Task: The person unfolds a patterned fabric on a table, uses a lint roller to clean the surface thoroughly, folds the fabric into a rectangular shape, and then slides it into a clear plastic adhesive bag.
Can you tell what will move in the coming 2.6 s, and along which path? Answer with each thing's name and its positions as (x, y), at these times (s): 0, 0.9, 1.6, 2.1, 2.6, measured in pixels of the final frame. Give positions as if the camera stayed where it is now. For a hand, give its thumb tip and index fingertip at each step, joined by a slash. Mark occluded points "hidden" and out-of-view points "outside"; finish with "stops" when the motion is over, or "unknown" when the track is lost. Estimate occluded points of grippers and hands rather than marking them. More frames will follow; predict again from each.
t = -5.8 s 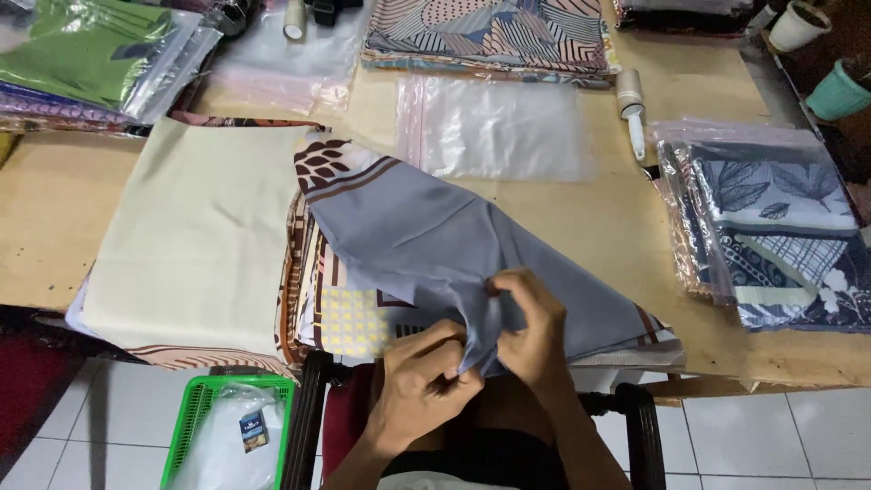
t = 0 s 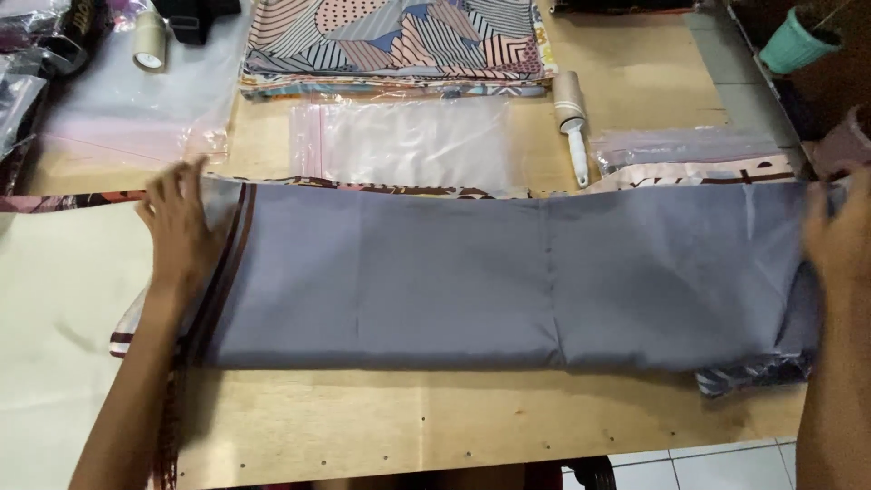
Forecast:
grey-blue patterned fabric with maroon border: (504, 276) (510, 287) outside (498, 306) (506, 289)
left hand: (237, 209)/(209, 177) (197, 339)/(194, 322) outside (227, 279)/(225, 268) (231, 245)/(212, 236)
right hand: (792, 200)/(838, 183) (749, 354)/(730, 340) unknown

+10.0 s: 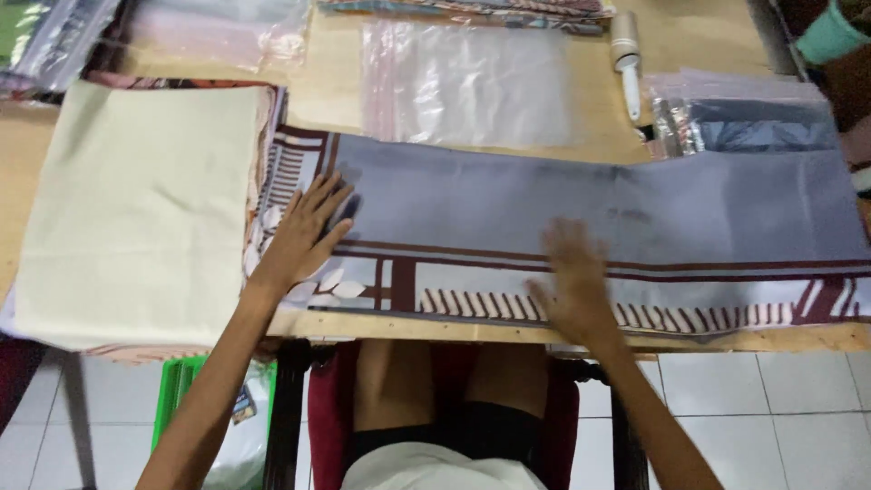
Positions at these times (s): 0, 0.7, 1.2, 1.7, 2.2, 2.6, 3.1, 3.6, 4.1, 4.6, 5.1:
grey-blue patterned fabric with maroon border: (565, 238) (553, 242) (551, 248) (558, 239) (559, 238) (554, 245) (539, 243) (538, 236) (561, 238) stops
lint roller with white handle: (627, 61) (627, 61) (627, 61) (627, 61) (627, 61) (627, 61) (627, 61) (627, 61) (627, 61) (636, 61) (611, 161)
left hand: (354, 222)/(354, 189) (361, 311)/(362, 308) (380, 299)/(380, 264) (358, 177)/(327, 140) (435, 205)/(431, 164) (346, 181)/(325, 145) (349, 293)/(327, 250) (340, 298)/(322, 252) (328, 233)/(310, 189) (418, 211)/(420, 172) (359, 323)/(368, 296)
right hand: (522, 278)/(539, 228) (442, 316)/(436, 309) (425, 304)/(430, 278) (526, 189)/(545, 153) (417, 229)/(433, 181) (572, 208)/(596, 179) (336, 279)/(311, 240) (290, 169)/(276, 130) (569, 80)/(609, 52) (638, 87)/(648, 83) (647, 181)/(628, 156)

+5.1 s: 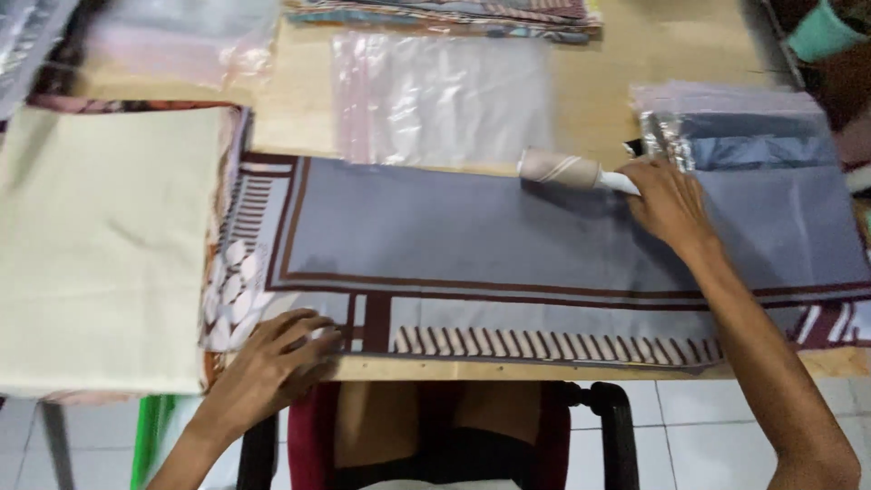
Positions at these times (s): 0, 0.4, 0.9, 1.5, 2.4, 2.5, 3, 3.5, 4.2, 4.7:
grey-blue patterned fabric with maroon border: (544, 268) (553, 274) (549, 277) (565, 266) (554, 279) (541, 276) stops
lint roller with white handle: (599, 178) (574, 161) (580, 159) (603, 149) (393, 255) (340, 270) (313, 164) (293, 375) (403, 378) (309, 237)
left hand: (330, 363)/(339, 334) (334, 346)/(356, 337) (355, 368)/(365, 355) (531, 361)/(534, 346) (352, 350)/(351, 312) (344, 361)/(347, 321) (329, 358)/(332, 307) (235, 310)/(255, 260) (308, 315)/(290, 264) (272, 171)/(282, 146)
right hand: (637, 200)/(617, 174) (588, 176)/(595, 166) (592, 174)/(593, 164) (615, 161)/(632, 161) (417, 262)/(405, 246) (369, 271)/(353, 258) (334, 178)/(338, 167) (296, 403)/(312, 390) (399, 411)/(394, 413) (324, 277)/(305, 266)

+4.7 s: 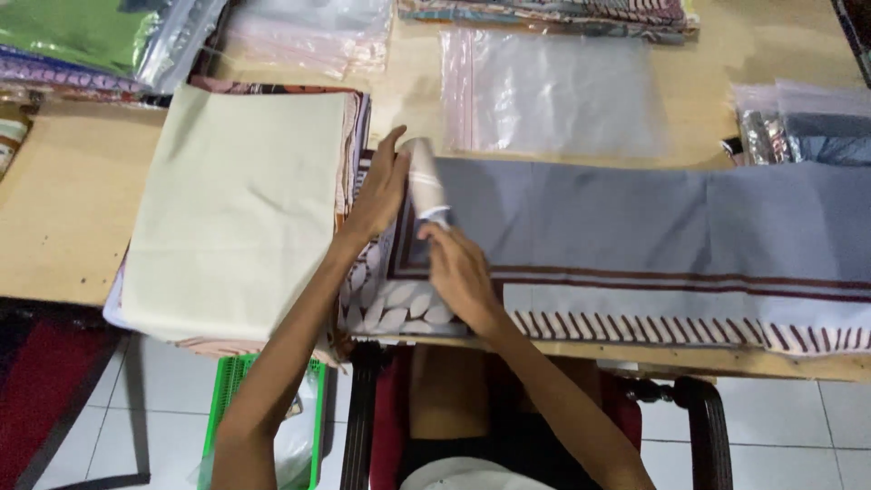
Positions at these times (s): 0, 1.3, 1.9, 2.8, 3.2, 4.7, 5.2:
lint roller with white handle: (431, 210) (618, 217) (549, 239) (549, 304) (544, 340) (528, 227) (600, 217)
left hand: (406, 147)/(406, 127) (429, 198)/(419, 161) (426, 199)/(419, 164) (421, 259)/(413, 217) (429, 278)/(427, 234) (471, 204)/(465, 168) (472, 204)/(466, 166)
right hand: (436, 249)/(421, 238) (605, 241)/(595, 236) (542, 273)/(529, 269) (533, 345)/(530, 330) (532, 383)/(523, 364) (528, 258)/(515, 249) (596, 260)/(582, 243)

